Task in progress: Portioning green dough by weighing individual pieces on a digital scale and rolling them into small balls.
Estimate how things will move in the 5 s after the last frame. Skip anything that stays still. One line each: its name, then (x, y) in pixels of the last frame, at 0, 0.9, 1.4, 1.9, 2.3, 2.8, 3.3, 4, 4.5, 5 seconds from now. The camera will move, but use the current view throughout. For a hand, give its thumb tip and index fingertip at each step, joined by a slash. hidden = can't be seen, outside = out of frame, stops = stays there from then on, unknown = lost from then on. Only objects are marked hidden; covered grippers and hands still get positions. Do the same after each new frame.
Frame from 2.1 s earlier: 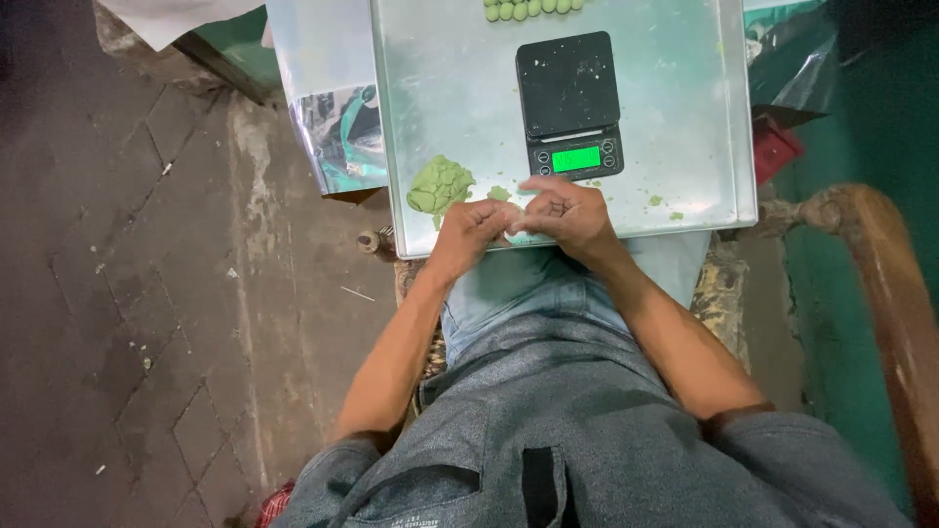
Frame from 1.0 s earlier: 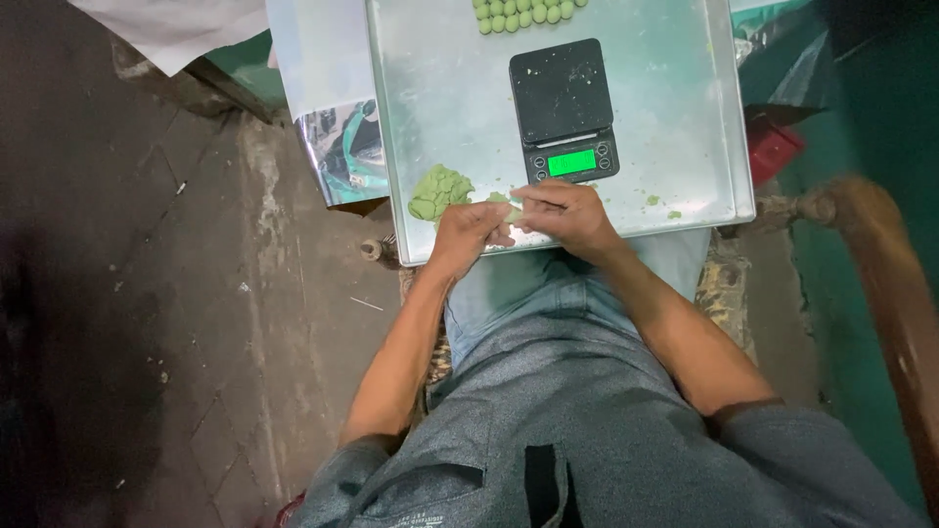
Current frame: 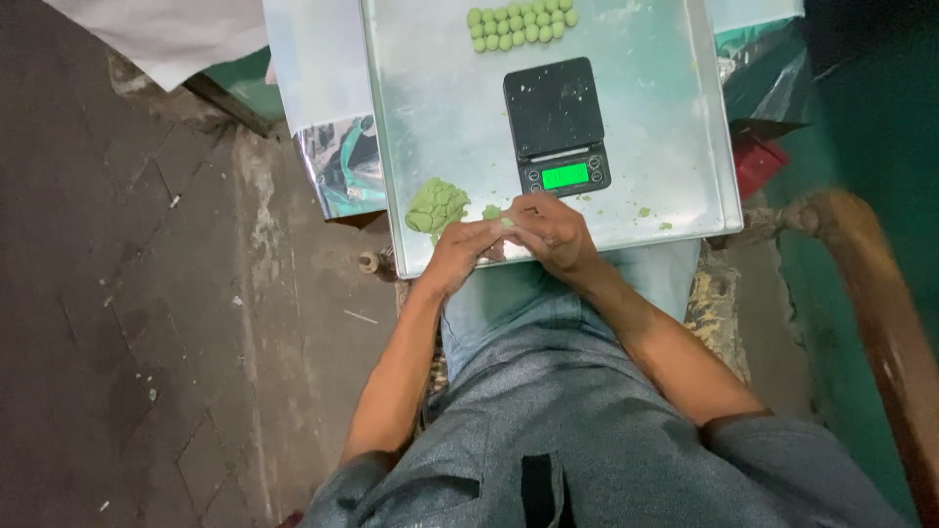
small green dough ball: (506, 223) (518, 215) (524, 211) (511, 225) (515, 221) (520, 216) (542, 199) (560, 185) (542, 189) (544, 195)
left hand: (500, 227)/(509, 232) (513, 226)/(511, 243) (491, 209)/(515, 232) (518, 233)/(513, 213) (491, 220)/(500, 226) (499, 221)/(517, 231) (501, 229)/(505, 215) stops
right hand: (500, 229)/(502, 214) (504, 232)/(502, 222) (518, 212)/(518, 234) (503, 220)/(512, 256) (512, 237)/(501, 213) (518, 220)/(512, 210) (540, 200)/(534, 188) (547, 197)/(550, 171) (545, 189)/(538, 185) (546, 193)/(535, 209)

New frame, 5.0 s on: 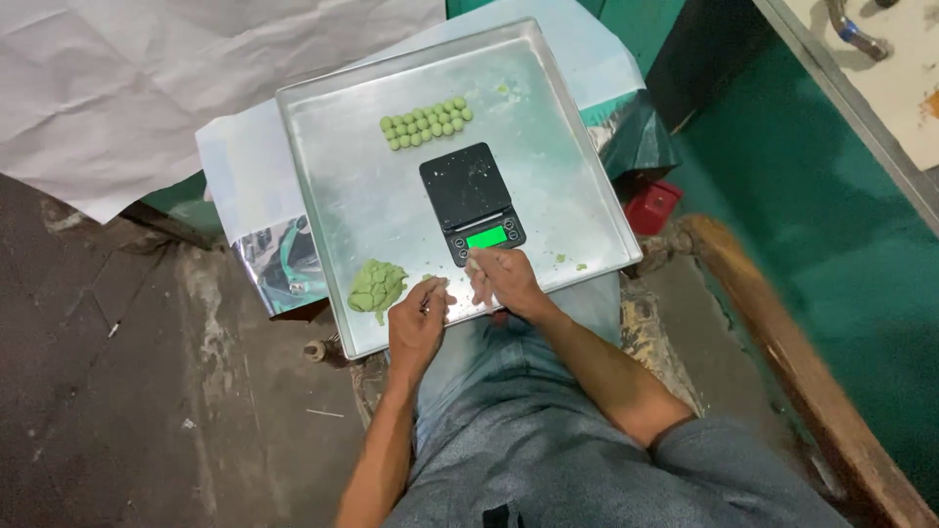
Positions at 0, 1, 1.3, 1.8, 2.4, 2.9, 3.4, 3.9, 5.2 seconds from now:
right hand: (476, 252)/(469, 268) (479, 248)/(466, 249) (475, 251)/(465, 238) (475, 253)/(466, 244) (476, 259)/(467, 240) (484, 248)/(479, 236) (488, 248)/(480, 245) (484, 252)/(478, 250) (487, 248)/(483, 244)

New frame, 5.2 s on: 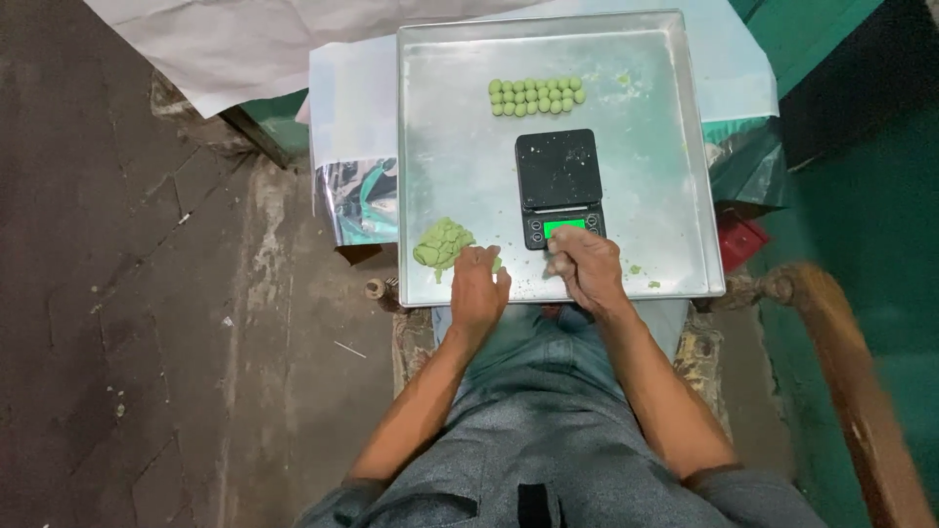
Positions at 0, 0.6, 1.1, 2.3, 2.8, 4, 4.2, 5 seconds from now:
small green dough ball: (559, 236) (554, 233) (554, 230) (586, 105) (581, 104) (572, 108) stops
small green dough piece: (496, 264) (496, 264) (496, 264) (496, 264) (496, 264) (512, 257) (511, 260) (518, 271)
right hand: (561, 239)/(557, 233) (560, 236)/(554, 230) (560, 239)/(558, 221) (581, 103)/(588, 97) (576, 103)/(584, 95) (517, 272)/(521, 246) (516, 268)/(519, 251) (520, 266)/(515, 268)

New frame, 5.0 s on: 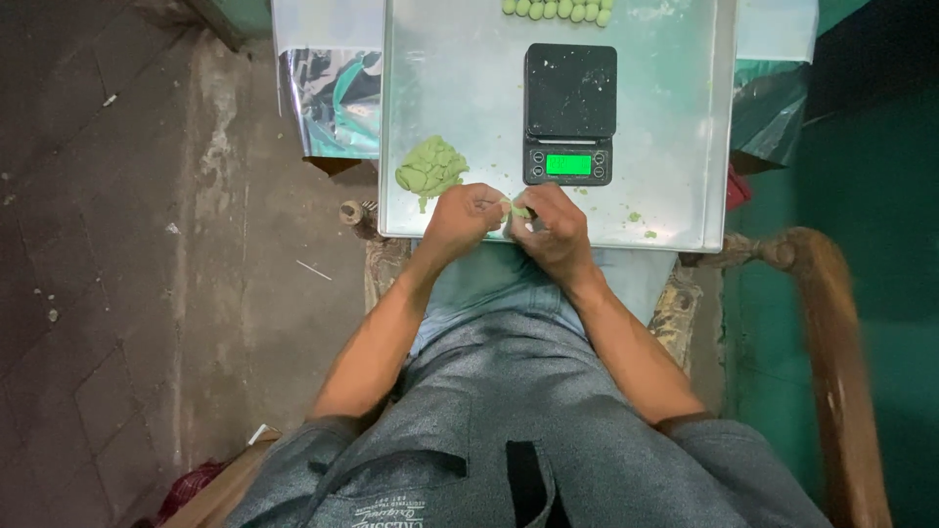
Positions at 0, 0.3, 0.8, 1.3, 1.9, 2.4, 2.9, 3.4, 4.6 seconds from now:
small green dough piece: (518, 211) (560, 169) (567, 97) (563, 100) (494, 203) (496, 200) (499, 194) (500, 207) (494, 205)
left hand: (504, 206)/(506, 200) (488, 193)/(490, 184) (456, 166)/(440, 189) (494, 197)/(496, 182) (483, 194)/(482, 184) (498, 206)/(501, 188) (494, 200)/(493, 183) (498, 213)/(494, 184) (491, 198)/(493, 207)
right hand: (519, 206)/(514, 208) (556, 170)/(562, 159) (570, 94)/(575, 100) (565, 99)/(571, 87) (500, 212)/(502, 197) (498, 209)/(501, 197) (500, 203)/(499, 197) (507, 202)/(510, 192) (497, 213)/(501, 194)

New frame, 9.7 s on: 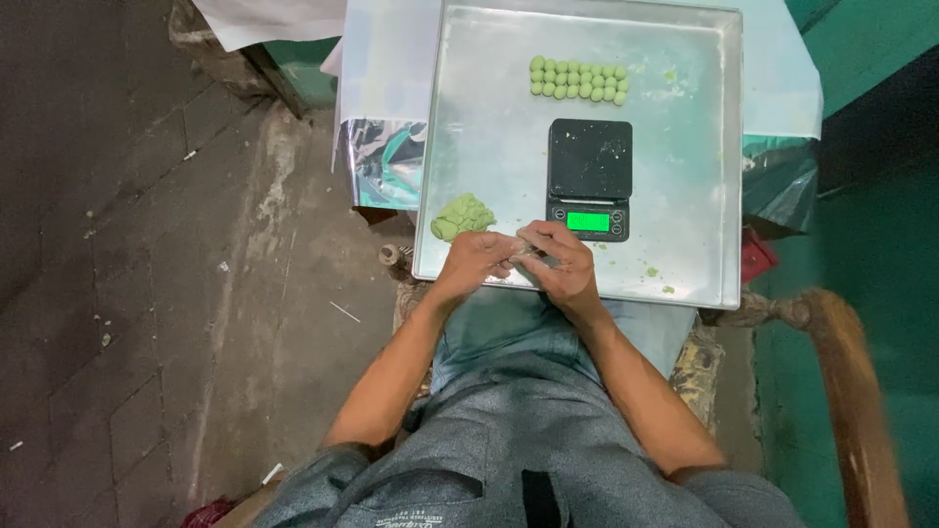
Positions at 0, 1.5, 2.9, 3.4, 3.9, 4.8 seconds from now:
small green dough piece: (521, 251) (542, 239) (547, 236) (530, 242) (513, 235) (526, 249)
left hand: (517, 244)/(519, 245) (520, 250)/(522, 260) (518, 230)/(517, 227) (534, 249)/(534, 228) (519, 236)/(521, 230) (524, 249)/(536, 261)
right hand: (513, 258)/(520, 237) (540, 239)/(537, 220) (544, 233)/(540, 253) (545, 240)/(542, 215) (539, 248)/(544, 219) (520, 256)/(520, 240)

